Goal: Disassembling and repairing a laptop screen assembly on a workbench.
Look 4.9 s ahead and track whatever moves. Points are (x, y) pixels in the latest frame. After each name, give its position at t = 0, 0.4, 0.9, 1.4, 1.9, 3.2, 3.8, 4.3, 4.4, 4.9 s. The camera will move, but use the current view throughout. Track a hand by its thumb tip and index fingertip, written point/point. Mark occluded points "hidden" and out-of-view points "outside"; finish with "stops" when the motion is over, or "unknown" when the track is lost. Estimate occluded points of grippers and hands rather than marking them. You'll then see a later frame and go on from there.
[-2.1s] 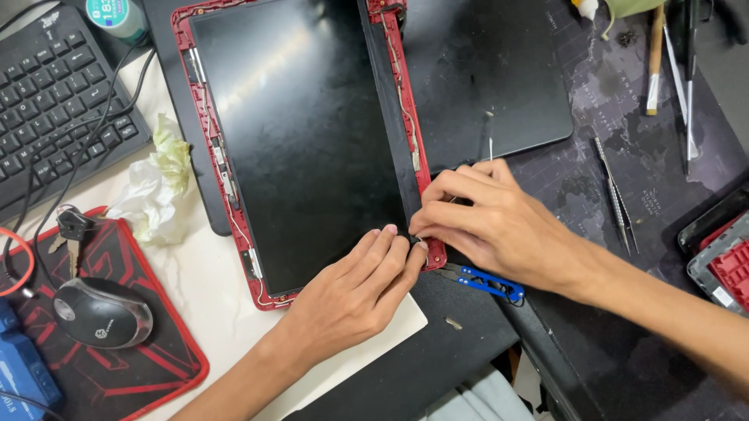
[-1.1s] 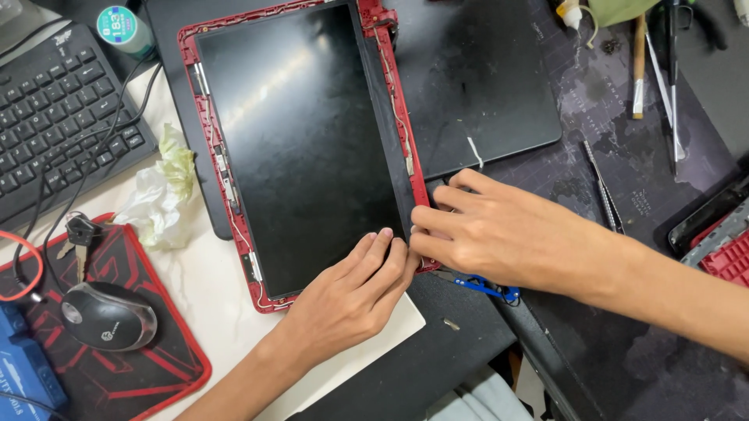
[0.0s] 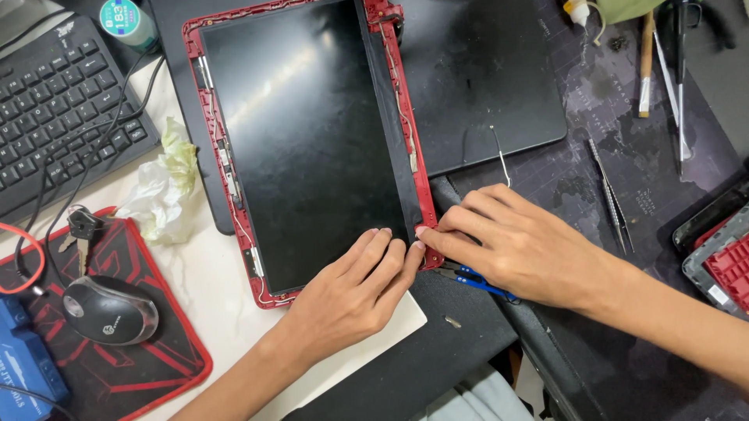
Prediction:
thin white antenna cable: (506, 173) (513, 188) (513, 180) (512, 174) (521, 179) (478, 230) (448, 239) (449, 236) (451, 235) (442, 238)
right hand: (463, 260)/(424, 228) (465, 266)/(430, 229) (467, 257)/(424, 225) (467, 258)/(427, 227) (474, 253)/(445, 230) (455, 249)/(460, 230) (461, 249)/(461, 228) (465, 249)/(465, 230) (465, 248)/(466, 227) (462, 255)/(455, 236)

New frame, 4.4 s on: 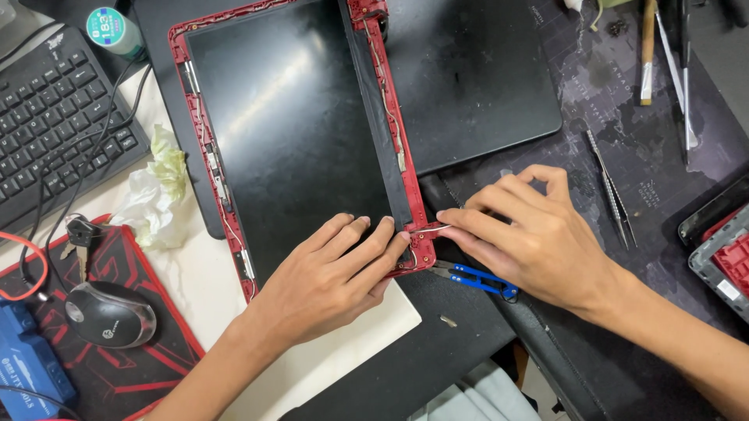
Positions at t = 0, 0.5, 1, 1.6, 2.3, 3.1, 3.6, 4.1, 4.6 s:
thin white antenna cable: (438, 228) (429, 231) (451, 228) (516, 162) (455, 153) (501, 155) (476, 171) (471, 172) (460, 172)
right hand: (452, 241)/(452, 220) (449, 248)/(441, 229) (446, 244)/(455, 227) (472, 235)/(448, 216) (463, 220)/(441, 207) (454, 231)/(441, 208) (449, 227)/(437, 213) (446, 230)/(434, 212) (436, 228)/(434, 209)

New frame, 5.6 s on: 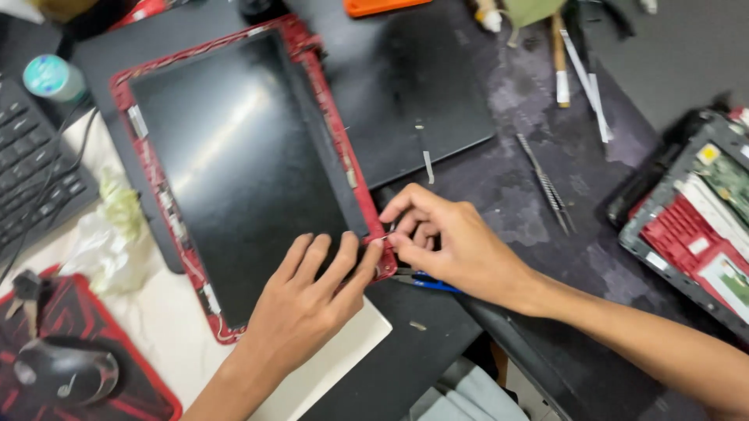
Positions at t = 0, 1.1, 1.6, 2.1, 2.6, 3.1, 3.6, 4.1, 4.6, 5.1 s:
red laptop screen assembly: (248, 178) (278, 170) (266, 164) (267, 178) (267, 178) (267, 178) (267, 178) (267, 178) (267, 178) (261, 184)
thin white antenna cable: (431, 178) (432, 140) stops
black metal laptop hinge: hidden hidden (747, 107) outside (645, 197) (601, 212) (510, 279) (409, 309) (449, 233) (460, 220)
left hand: (354, 287)/(371, 241) (424, 249)/(436, 200) (443, 230)/(411, 214) (564, 254)/(557, 232) (640, 212)/(638, 192) (598, 228)/(616, 140) (499, 306)/(521, 225) (412, 323)/(400, 276) (385, 296)/(378, 262) (380, 275)/(395, 244)
right hand: (393, 243)/(392, 224) (525, 239)/(532, 225) outside outside (668, 217)/(664, 198) (610, 231)/(624, 194) (531, 282)/(520, 269) (432, 309)/(429, 288) (464, 232)/(469, 214) (473, 218)/(482, 200)

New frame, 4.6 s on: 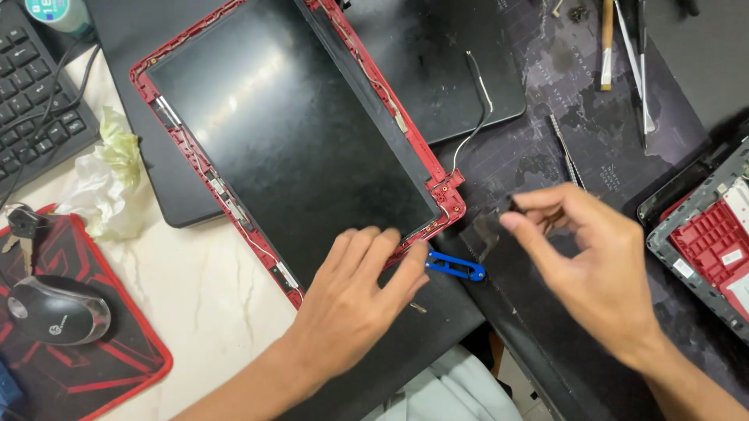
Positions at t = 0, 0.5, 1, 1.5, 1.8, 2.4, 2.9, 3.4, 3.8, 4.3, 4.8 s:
black metal laptop hinge: (494, 222) (507, 210) (461, 213) (449, 200) (446, 201) (443, 203) (453, 200) (453, 195) (458, 200) (468, 181) (455, 100)
left hand: (417, 281)/(417, 244) (412, 258)/(435, 227) (405, 260)/(423, 224) (405, 263)/(426, 223) (406, 264)/(426, 223) (406, 263)/(432, 220) (405, 263)/(441, 213) (407, 260)/(437, 210) (406, 259)/(441, 212) (420, 252)/(449, 202) (441, 187)/(458, 120)
right hand: (511, 223)/(519, 205) (522, 210)/(534, 191) (482, 213)/(493, 195) (467, 206)/(481, 190) (463, 207)/(478, 193) (459, 210)/(471, 194) (475, 205)/(488, 191) (469, 206)/(486, 194) (508, 196)/(494, 184) (463, 200)/(472, 153) (504, 154)/(516, 129)

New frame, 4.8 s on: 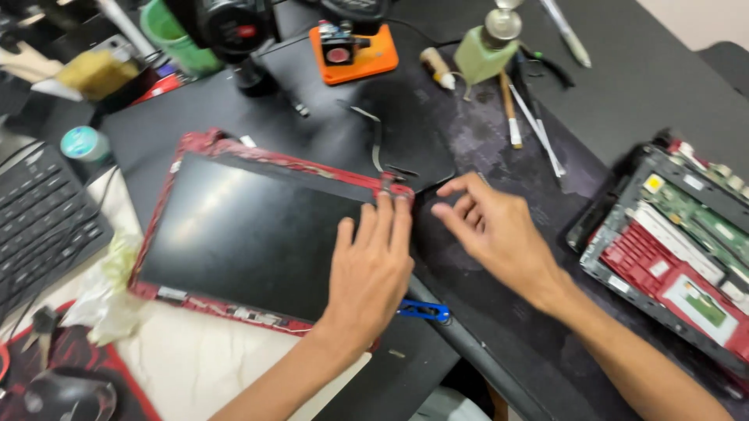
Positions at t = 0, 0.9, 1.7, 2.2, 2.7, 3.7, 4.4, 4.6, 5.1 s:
red laptop screen assembly: (272, 240) (283, 228) (266, 237) stops
black metal laptop hinge: (393, 179) (399, 150) (374, 163) (369, 159) (374, 162) stops
small magnet covered in screws: (483, 105) (492, 105) (360, 221) (360, 221) (360, 221) (360, 221) (360, 221) (360, 221) (369, 218)
left hand: (397, 248)/(396, 194) (378, 218)/(399, 176) (344, 221)/(375, 176) (360, 220)/(378, 177) (345, 217)/(378, 171) (331, 203)/(362, 177) (322, 200)/(348, 173) (351, 230)/(357, 211) (374, 233)/(368, 214)
right hand: (442, 213)/(448, 193) (490, 118)/(496, 105) (423, 199)/(407, 179) (431, 218)/(399, 182) (421, 215)/(398, 182) (422, 232)/(389, 187) (413, 221)/(386, 185) (416, 210)/(391, 184) (410, 198)/(399, 180)

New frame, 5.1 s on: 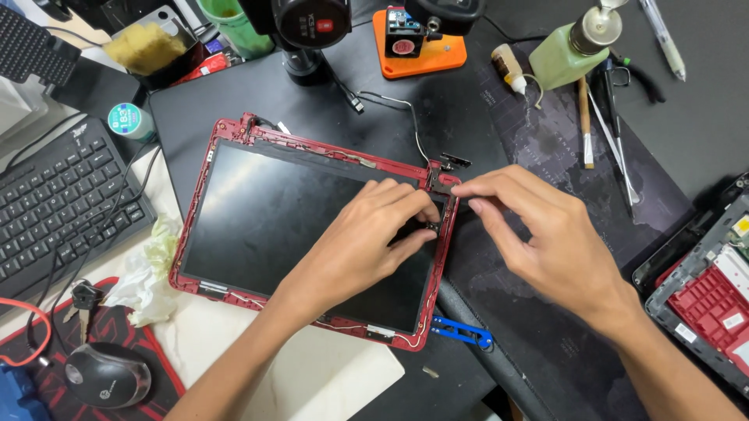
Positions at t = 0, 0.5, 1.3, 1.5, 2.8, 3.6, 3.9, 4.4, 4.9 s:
small magnet covered in screws: (431, 226) (476, 279) (488, 290) (487, 291) (480, 296) (442, 246) (452, 247) (470, 272) (477, 279)
left hand: (430, 241)/(425, 220) (471, 300)/(474, 268) (475, 307)/(498, 265) (473, 308)/(499, 269) (465, 311)/(471, 281) (433, 259)/(444, 231) (440, 261)/(458, 232) (457, 288)/(461, 262) (461, 294)/(464, 264)
right hand: (476, 209)/(468, 188) (505, 293)/(507, 267) (501, 288)/(514, 262) (508, 296)/(513, 270) (474, 225)/(468, 203) (490, 223)/(487, 208) (516, 252)/(515, 232) (508, 276)/(505, 249) (502, 291)/(506, 261)

